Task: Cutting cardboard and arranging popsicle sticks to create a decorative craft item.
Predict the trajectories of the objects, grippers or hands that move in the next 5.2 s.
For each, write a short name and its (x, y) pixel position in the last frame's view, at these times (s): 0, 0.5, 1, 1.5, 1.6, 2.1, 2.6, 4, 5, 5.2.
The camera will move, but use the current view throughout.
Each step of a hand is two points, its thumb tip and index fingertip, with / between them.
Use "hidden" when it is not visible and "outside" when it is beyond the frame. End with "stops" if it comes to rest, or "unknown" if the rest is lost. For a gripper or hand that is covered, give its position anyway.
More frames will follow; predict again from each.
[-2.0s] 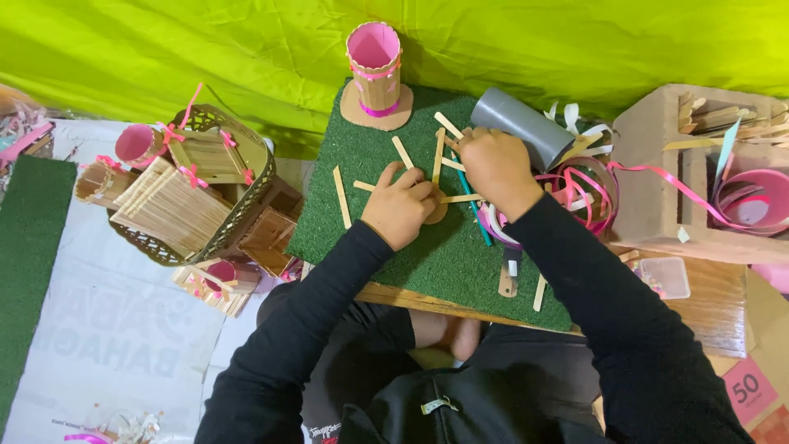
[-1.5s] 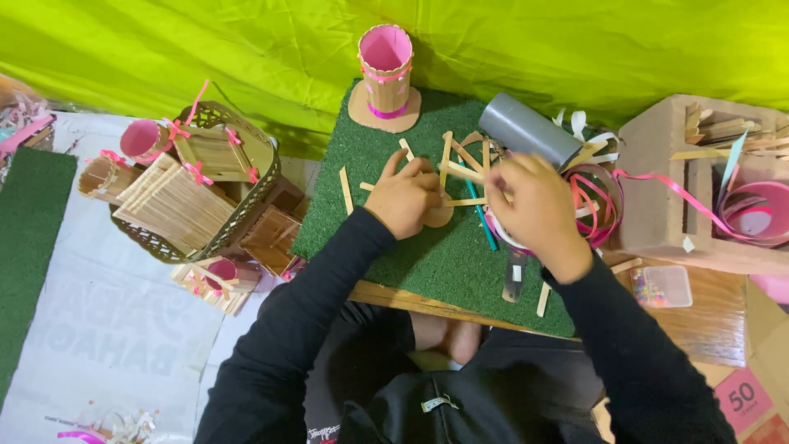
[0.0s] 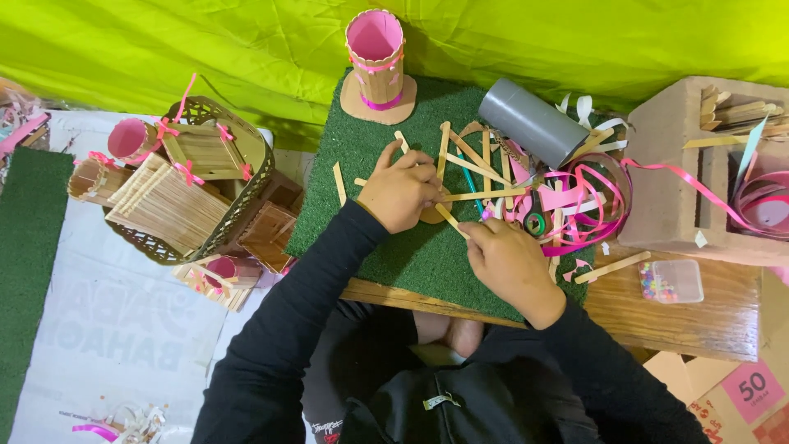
wooden popsicle stick: (454, 223) (449, 221) (446, 222) (440, 215) (440, 215) (438, 214) (442, 216) (452, 241) stops
pale wooden popsicle stick: (477, 169) (477, 169) (477, 169) (477, 169) (477, 169) (477, 169) (477, 169) (492, 140) (417, 252) (416, 251)
right hand: (469, 243)/(461, 227) (463, 243)/(460, 233) (465, 245)/(456, 231) (461, 242)/(446, 219) (459, 245)/(446, 219) (461, 241)/(445, 217) (459, 243)/(446, 221) (488, 163)/(499, 149) (420, 259)/(417, 241) (417, 260)/(422, 233)

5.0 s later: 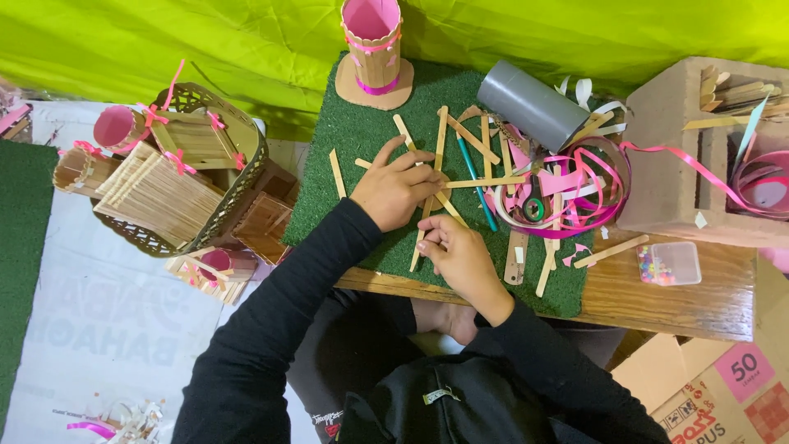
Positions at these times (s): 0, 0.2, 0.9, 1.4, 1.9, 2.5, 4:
pale wooden popsicle stick: (420, 237) (418, 236) (468, 221) (470, 223) hidden hidden hidden
tan wooden popsicle stick: (471, 138) (471, 138) (471, 138) (471, 138) (471, 138) (462, 129) (498, 129)
right hand: (422, 245)/(419, 227) (419, 246)/(423, 219) (485, 168)/(488, 161) (457, 205)/(463, 205) (491, 150)/(497, 147) (476, 136)/(488, 141) (503, 161)/(502, 146)

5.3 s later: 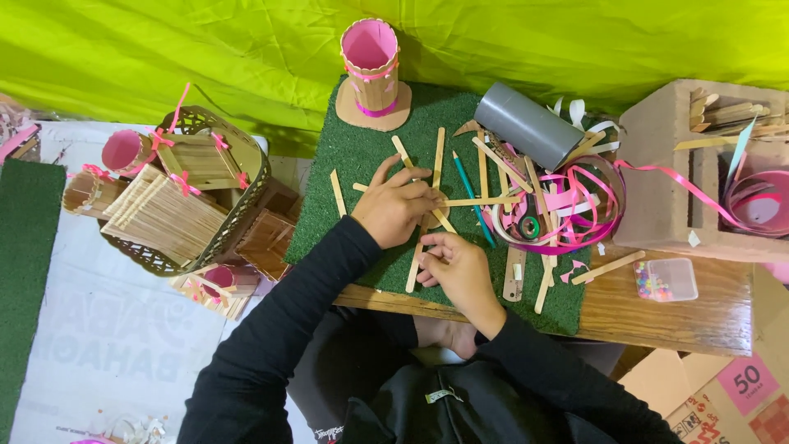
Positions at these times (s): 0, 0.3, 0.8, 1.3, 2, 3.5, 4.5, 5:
wooden popsicle stick: (361, 187) (361, 187) (355, 199) (351, 213) hidden hidden hidden hidden
left hand: (426, 203)/(432, 207) (424, 203)/(432, 207) (424, 206)/(432, 207) (426, 209)/(434, 206) (422, 212)/(423, 185) (431, 208)/(432, 198) (431, 208)/(427, 206) (426, 209)/(424, 198)
right hand: (422, 256)/(423, 242) (420, 254)/(423, 239) (419, 253)/(424, 240) (418, 253)/(422, 239) (442, 221)/(440, 206) (444, 223)/(442, 213) (438, 215)/(440, 213) (437, 214)/(443, 211)

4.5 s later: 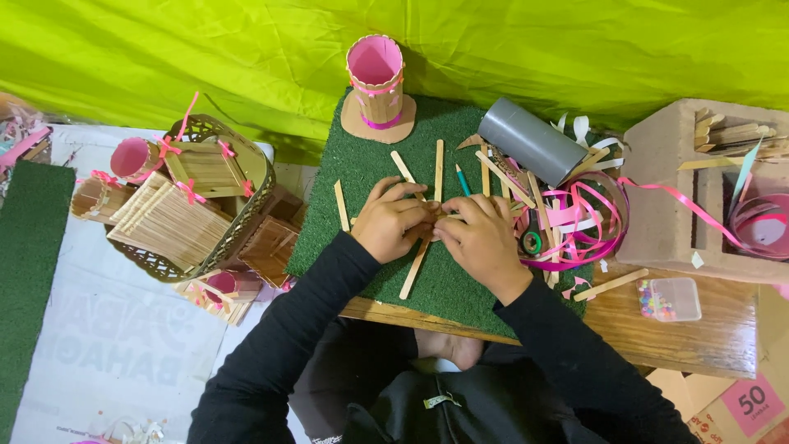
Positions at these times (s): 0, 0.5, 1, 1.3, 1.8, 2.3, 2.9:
right hand: (439, 228)/(441, 227) (438, 227)/(444, 225) (437, 229)/(441, 225) (434, 229)/(441, 224) (435, 229)/(441, 225) (435, 229)/(440, 224) (422, 270)/(412, 267)

